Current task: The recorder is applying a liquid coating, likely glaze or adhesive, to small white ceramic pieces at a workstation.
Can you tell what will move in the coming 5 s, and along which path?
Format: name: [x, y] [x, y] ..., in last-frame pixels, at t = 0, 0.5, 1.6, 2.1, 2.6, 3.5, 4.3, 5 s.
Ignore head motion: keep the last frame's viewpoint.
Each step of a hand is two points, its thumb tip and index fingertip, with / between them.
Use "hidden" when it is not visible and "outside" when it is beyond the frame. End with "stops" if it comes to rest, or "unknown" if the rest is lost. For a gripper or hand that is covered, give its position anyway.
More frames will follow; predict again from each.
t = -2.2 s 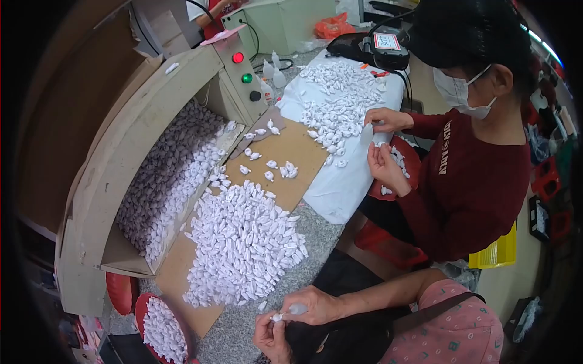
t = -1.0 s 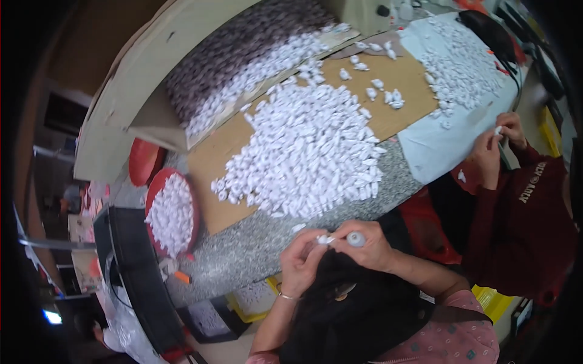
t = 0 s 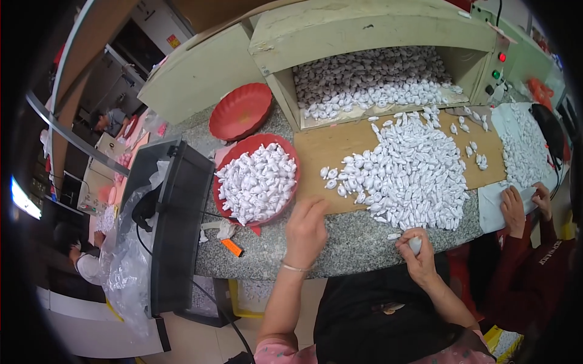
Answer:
small translucent glue bottle: [414, 245] [415, 250] [414, 236] [399, 242] [420, 236] [423, 238] [420, 239] [425, 242]
rounded white ceramic piece: hidden hidden hidden [346, 223] [378, 242] hidden hidden [389, 244]
left hand: [318, 210]/[320, 201] [357, 212]/[356, 197] [248, 175]/[243, 163] [349, 229]/[345, 215] [381, 251]/[380, 232] [386, 252]/[380, 233] [398, 252]/[390, 235] [394, 251]/[388, 238]
right hand: [402, 249]/[405, 239] [411, 253]/[407, 234] [407, 241]/[402, 227] [395, 250]/[388, 223] [417, 247]/[414, 216] [421, 249]/[416, 217] [420, 248]/[413, 226] [423, 250]/[421, 225]

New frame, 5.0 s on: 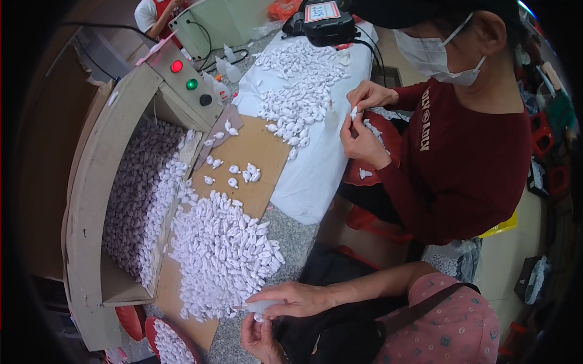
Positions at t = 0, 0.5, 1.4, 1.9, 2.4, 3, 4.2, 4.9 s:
small translucent glue bottle: [264, 306] [287, 303] [277, 318] [277, 319] [278, 318] [278, 317] [271, 325] [270, 324]
left hand: [266, 320]/[255, 312] [270, 323]/[252, 316] [268, 324]/[251, 320] stops
right hand: [268, 314]/[247, 300] [291, 313]/[281, 302] [282, 322]/[268, 313] [281, 324]/[268, 315] [283, 324]/[270, 315] [282, 322]/[270, 314] [275, 330]/[263, 323] [275, 329]/[262, 321]

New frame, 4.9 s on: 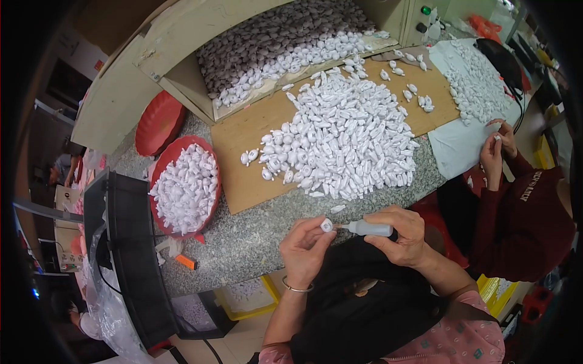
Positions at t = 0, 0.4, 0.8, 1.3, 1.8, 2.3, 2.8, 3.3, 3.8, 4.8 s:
small translucent glue bottle: [372, 228] [372, 231] [374, 230] [387, 223] [339, 211] [368, 221] [365, 230] [374, 230] [365, 237] [370, 203]
rounded white ceramic piece: [326, 225] [327, 225] [326, 225] [317, 225] [288, 239] [313, 228] [337, 226] [339, 234] [331, 240] hidden
slender white ceramic piece: [338, 208] [338, 208] [338, 208] [338, 208] [342, 216] [346, 225] [343, 226] [349, 234] [339, 240] hidden
left hand: [329, 234]/[322, 217] [331, 233]/[324, 217] [329, 233]/[324, 219] [322, 233]/[313, 218] [295, 246]/[284, 233] [317, 237]/[308, 223] [335, 231]/[334, 220] [336, 241]/[335, 224] [330, 245]/[333, 235] [183, 162]/[164, 154]
right hand: [366, 238]/[369, 220] [366, 239]/[370, 222] [367, 239]/[372, 222] [377, 235]/[382, 222] [333, 216]/[338, 206] [347, 230]/[350, 223] [350, 230]/[351, 225] [353, 236]/[354, 231] [344, 242]/[345, 239] [366, 207]/[363, 193]

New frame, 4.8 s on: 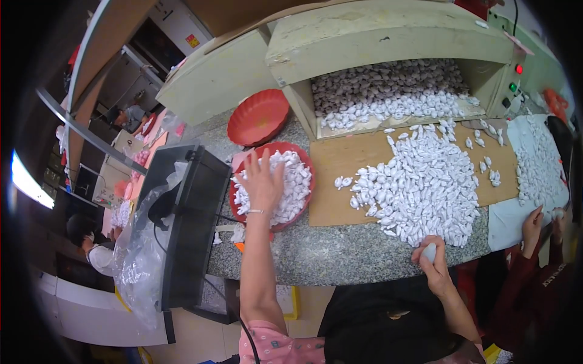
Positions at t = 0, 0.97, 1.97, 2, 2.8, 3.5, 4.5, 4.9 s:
small translucent glue bottle: [428, 254] [407, 258] [411, 259] [410, 261] [386, 278] [421, 258] [407, 265] [410, 266]
rounded white ceramic piece: hidden [385, 251] [381, 236] [381, 236] [381, 236] [381, 236] [382, 257] [381, 253]
crumpled white wiping rag: [237, 233] [237, 233] [242, 231] [243, 231] [360, 258] [230, 229] stops
left hand: [279, 165]/[263, 152] [380, 254]/[384, 241] [243, 238]/[241, 233] [243, 237]/[241, 232] [361, 269]/[356, 251] [231, 240]/[217, 223] [384, 264]/[386, 243] [381, 257]/[381, 247]
right hand: [424, 257]/[425, 244] [400, 262]/[396, 245] [410, 260]/[405, 247] [408, 261]/[403, 248] [377, 280]/[375, 274] [413, 263]/[409, 248] [400, 271]/[398, 255] [405, 272]/[402, 257]

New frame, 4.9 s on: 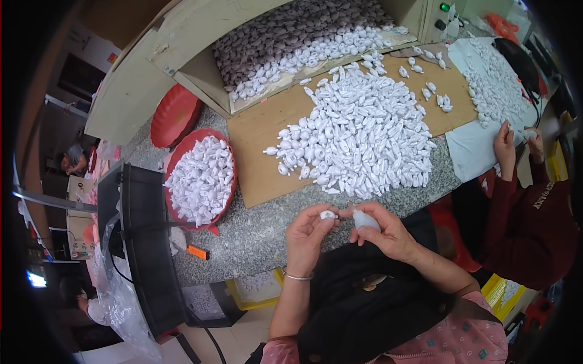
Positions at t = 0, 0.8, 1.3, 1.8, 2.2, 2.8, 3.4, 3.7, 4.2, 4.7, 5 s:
small translucent glue bottle: [365, 221] [365, 217] [362, 218] [362, 225] [359, 229] [367, 220] [378, 216] [396, 213] [391, 225] [385, 222] [383, 222]
rounded white ceramic piece: [327, 215] [339, 206] [346, 204] [342, 217] [338, 227] [346, 218] [337, 216] [333, 212] [333, 218] stops
left hand: [329, 220]/[327, 208] [332, 214]/[327, 197] [343, 220]/[340, 212] [339, 226]/[337, 212] [339, 233]/[338, 218] [346, 231]/[348, 208] [339, 226]/[337, 207] [337, 222]/[331, 202] [336, 229]/[329, 211] stops
right hand: [360, 230]/[353, 214] [361, 222]/[353, 209] [355, 228]/[350, 213] [354, 235]/[349, 221] [352, 241]/[344, 229] [361, 230]/[352, 221] [376, 224]/[367, 205] [391, 221]/[398, 203] [387, 234]/[392, 214] [380, 233]/[384, 213] [378, 233]/[382, 213]

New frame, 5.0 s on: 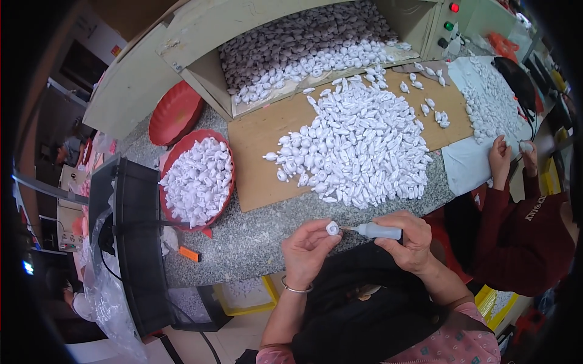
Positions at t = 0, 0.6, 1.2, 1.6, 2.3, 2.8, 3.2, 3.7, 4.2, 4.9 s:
small translucent glue bottle: [380, 231] [379, 230] [376, 233] [375, 232] [395, 226] [330, 214] [352, 228] [356, 235] [368, 243] [356, 244]
rounded white ceramic piece: [332, 228] [332, 227] [332, 227] [330, 225] [302, 226] [284, 239] [305, 232] [327, 233] [333, 239] [325, 242]
slender white ceramic piece: [329, 199] [329, 199] [329, 199] [329, 199] [329, 199] [329, 215] [330, 228] [335, 234] [343, 242] [334, 243]
left hand: [334, 238]/[328, 220] [333, 237]/[327, 221] [333, 237]/[329, 220] [331, 235]/[326, 220] [306, 234]/[297, 219] [290, 247]/[278, 234] [308, 240]/[299, 227] [328, 239]/[326, 229] [331, 248]/[330, 233] [324, 250]/[325, 238]
right hand: [374, 241]/[380, 223] [373, 240]/[378, 221] [371, 241]/[376, 224] [371, 240]/[374, 224] [386, 234]/[396, 219] [346, 213]/[331, 202] [333, 232]/[335, 224] [337, 238]/[343, 233] [347, 244]/[347, 240] [334, 247]/[335, 242]

